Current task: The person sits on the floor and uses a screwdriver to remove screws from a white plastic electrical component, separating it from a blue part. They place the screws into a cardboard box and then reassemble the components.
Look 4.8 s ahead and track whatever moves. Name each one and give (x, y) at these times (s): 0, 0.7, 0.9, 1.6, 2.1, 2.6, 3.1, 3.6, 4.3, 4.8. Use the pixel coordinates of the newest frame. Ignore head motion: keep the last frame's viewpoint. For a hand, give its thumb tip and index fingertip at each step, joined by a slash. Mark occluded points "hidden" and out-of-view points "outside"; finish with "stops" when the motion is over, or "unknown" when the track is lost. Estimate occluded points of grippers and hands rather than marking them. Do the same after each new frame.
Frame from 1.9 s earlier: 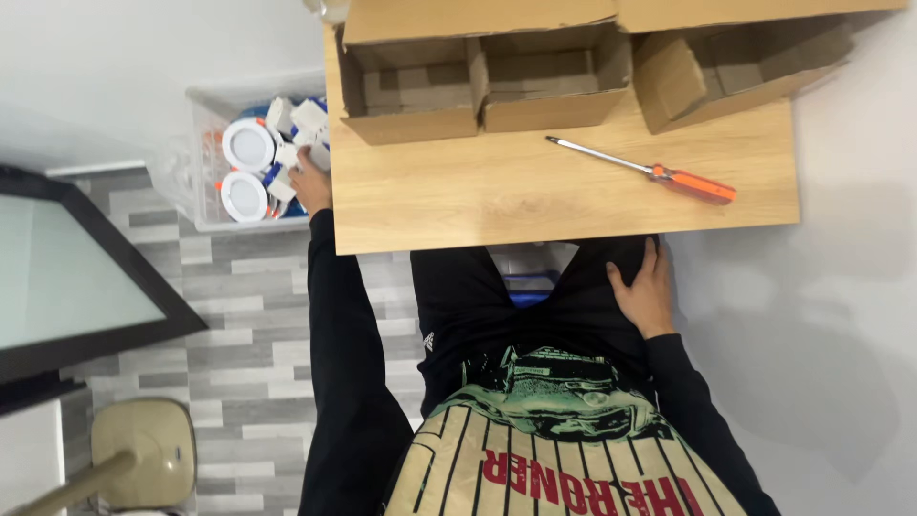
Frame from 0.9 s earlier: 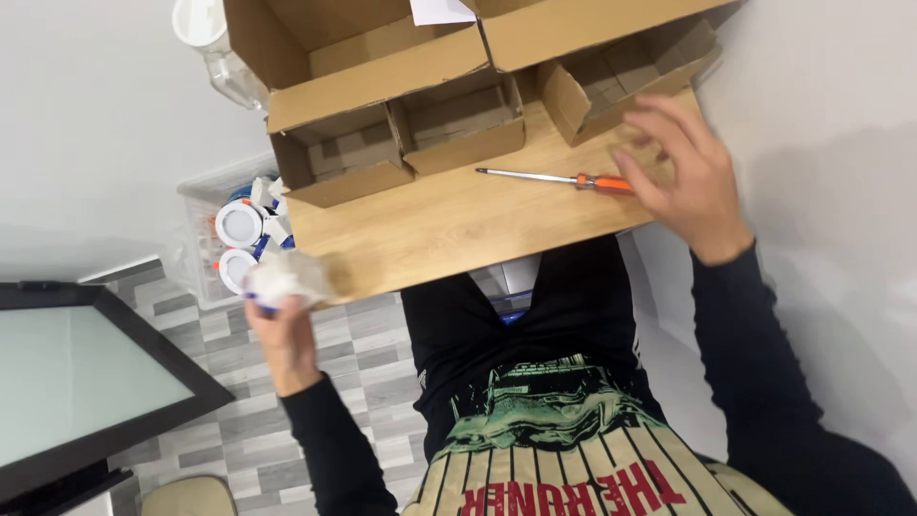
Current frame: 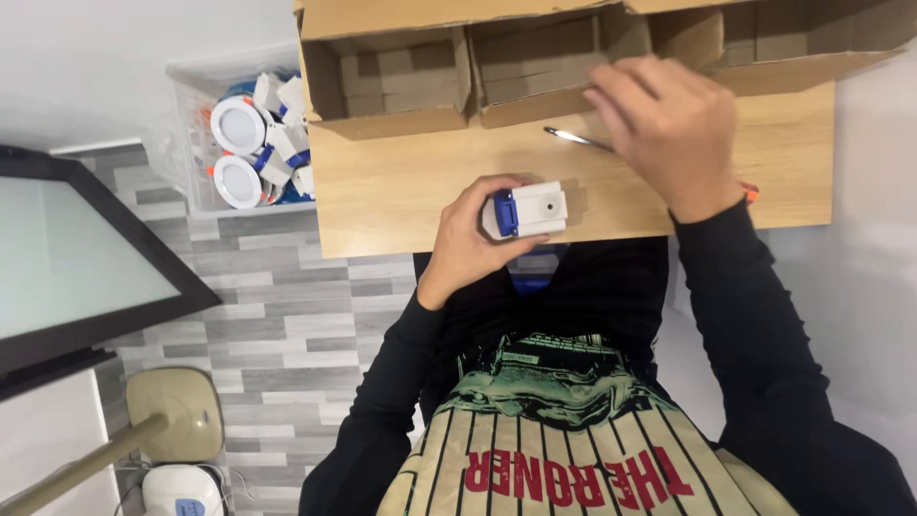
left hand: (544, 240)/(520, 184) (543, 239)/(529, 191) (549, 221)/(563, 193) (556, 226)/(563, 182) (546, 224)/(557, 188) (544, 222)/(554, 189) (557, 223)/(553, 205) (571, 232)/(562, 194) (559, 225)/(561, 197) (564, 215)/(567, 186)
right hand: (585, 85)/(595, 78) (615, 153)/(616, 137) (541, 238)/(549, 165) (538, 232)/(553, 178) stops

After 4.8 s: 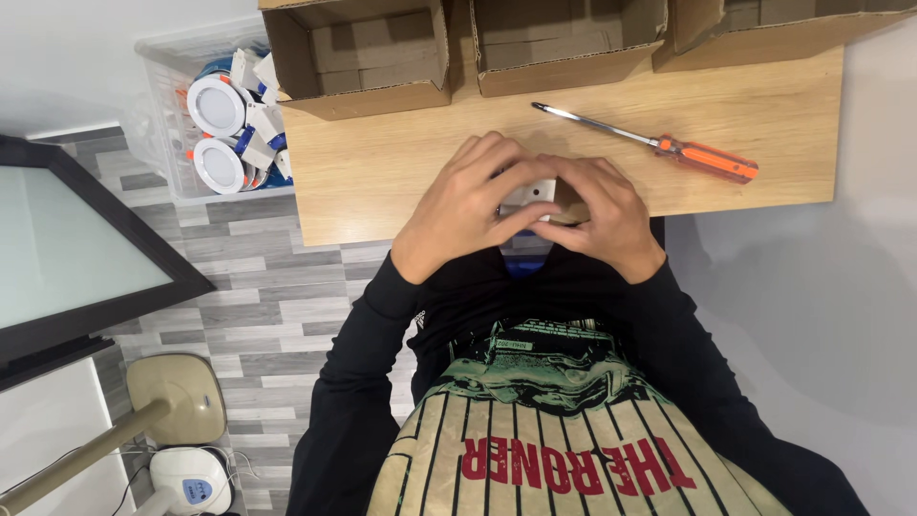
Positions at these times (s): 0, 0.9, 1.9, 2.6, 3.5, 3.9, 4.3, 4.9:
small white plastic cap: (536, 191) hidden (536, 188) hidden (539, 184) (536, 185) (536, 185) (514, 115)
left hand: (554, 202)/(556, 170) (547, 209)/(565, 186) (555, 203)/(549, 174) (551, 208)/(561, 183) (560, 198)/(543, 174) (574, 182)/(528, 173) (567, 212)/(550, 178) (552, 193)/(551, 175)

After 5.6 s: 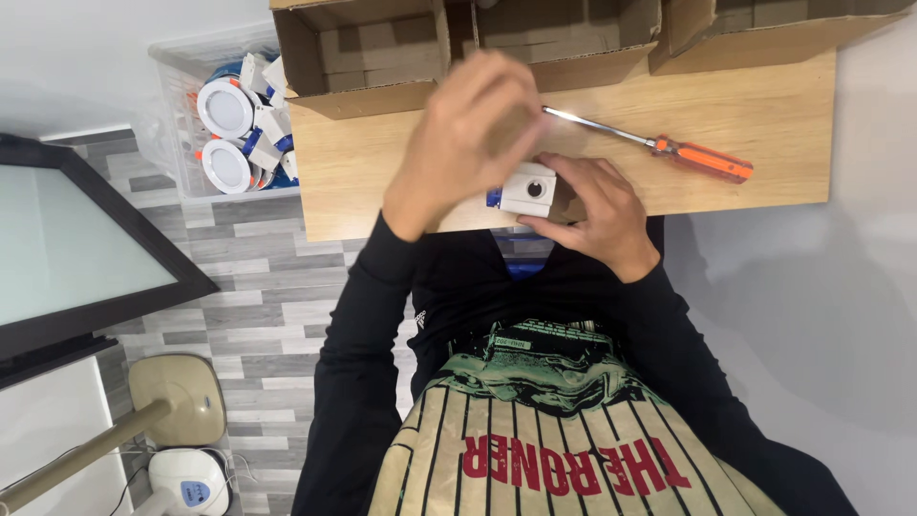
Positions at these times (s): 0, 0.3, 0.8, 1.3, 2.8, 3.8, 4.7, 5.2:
white and blue electrical connector: (524, 191) (527, 200) (503, 182) (486, 185) (505, 174) stops
orange-handled screwdriver: (648, 142) (648, 142) (648, 142) (651, 151) (654, 215) stops
left hand: (545, 116)/(532, 117) (549, 208)/(554, 209) (499, 211)/(516, 174) (494, 219)/(479, 165) (533, 203)/(523, 153) stops
right hand: (518, 212)/(545, 159) (534, 214)/(562, 189) (673, 172)/(700, 147) (692, 174)/(710, 164) (718, 225)/(717, 215) (707, 226)/(716, 213) (701, 231)/(722, 213) (709, 215)/(714, 207)

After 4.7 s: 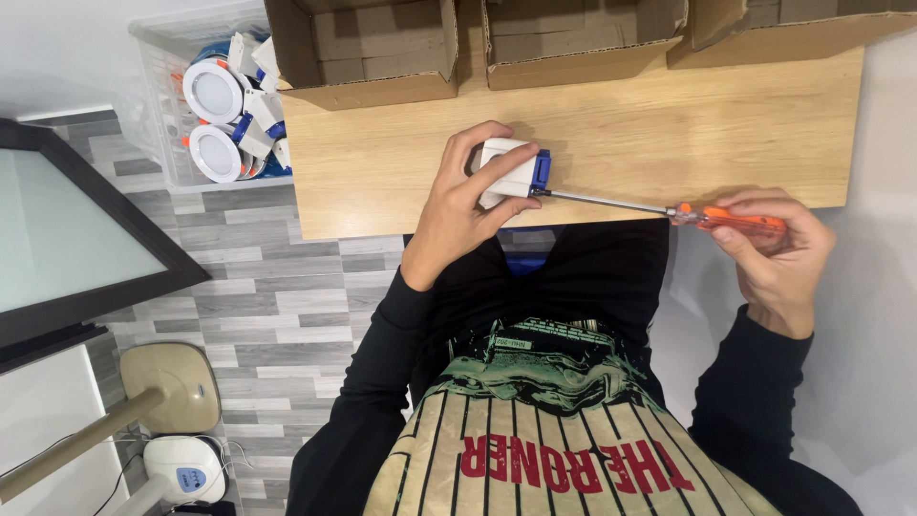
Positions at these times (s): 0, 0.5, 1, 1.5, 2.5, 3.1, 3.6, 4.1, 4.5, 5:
right hand: (714, 229)/(736, 211) (722, 213)/(727, 204) (741, 196)/(714, 210) (724, 227)/(740, 210) (737, 204)/(711, 217) (718, 234)/(735, 204) (726, 227)/(730, 213) (747, 209)/(721, 208) (727, 227)/(732, 215) (733, 230)/(732, 205)

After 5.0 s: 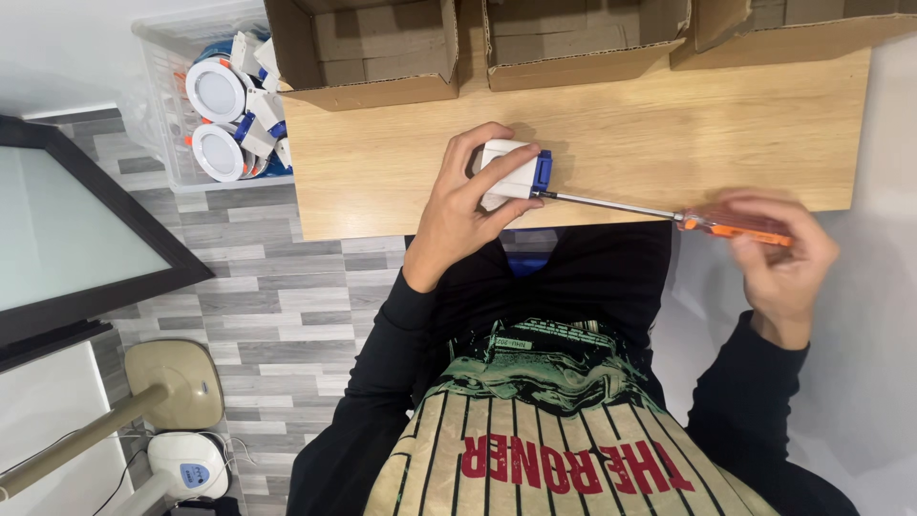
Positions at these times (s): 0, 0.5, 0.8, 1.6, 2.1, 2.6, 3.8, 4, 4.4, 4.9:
orange-handled screwdriver: (673, 216) (673, 216) (669, 219) (672, 221) (675, 219) (686, 221) (695, 215) (705, 219) stops
small metal screw: hidden (546, 196) (546, 196) (545, 196) (544, 195) (547, 197) (363, 68) stops
left hand: (541, 201)/(535, 149) (542, 200)/(534, 150) (542, 200)/(534, 150) (530, 194)/(533, 148) (532, 194)/(533, 153) (545, 199)/(544, 186) (537, 190)/(515, 127) (558, 211)/(538, 136) (539, 199)/(533, 148) (551, 212)/(545, 178)
right hand: (735, 233)/(734, 207) (722, 232)/(744, 225) (738, 215)/(718, 210) (736, 217)/(728, 215) (721, 245)/(742, 232) (737, 250)/(756, 238) (756, 249)/(776, 236) (793, 232)/(798, 220) (811, 229)/(808, 223) (805, 227)/(805, 221)

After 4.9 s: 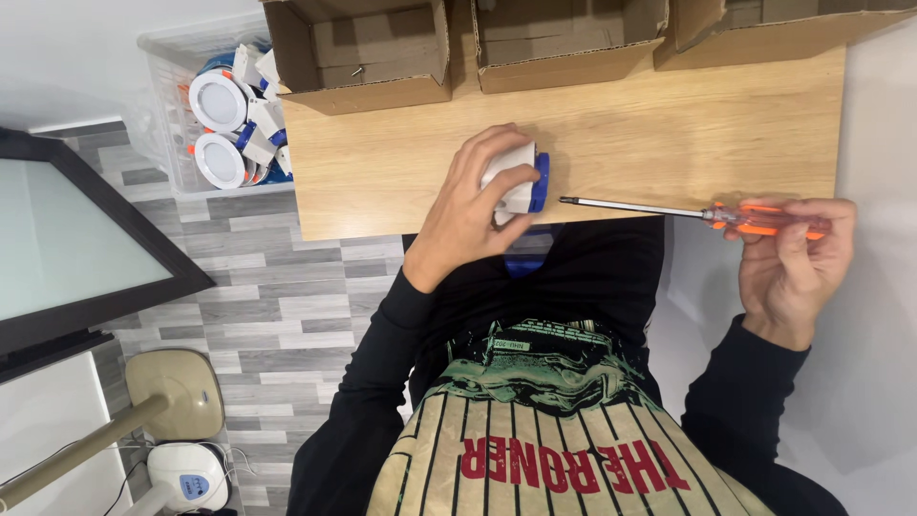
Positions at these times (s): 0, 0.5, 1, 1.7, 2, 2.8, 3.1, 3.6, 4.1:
orange-handled screwdriver: (698, 214) (684, 213) (676, 213) (671, 219) (671, 215) (665, 222) (667, 219) (663, 223) (667, 217)
right hand: (793, 220)/(794, 214) (773, 221)/(777, 212) (764, 221)/(766, 212) (748, 215)/(731, 224) (733, 219)/(727, 214) (721, 223)/(716, 215) (715, 240)/(728, 222) (726, 211)/(714, 219) (725, 230)/(727, 203)

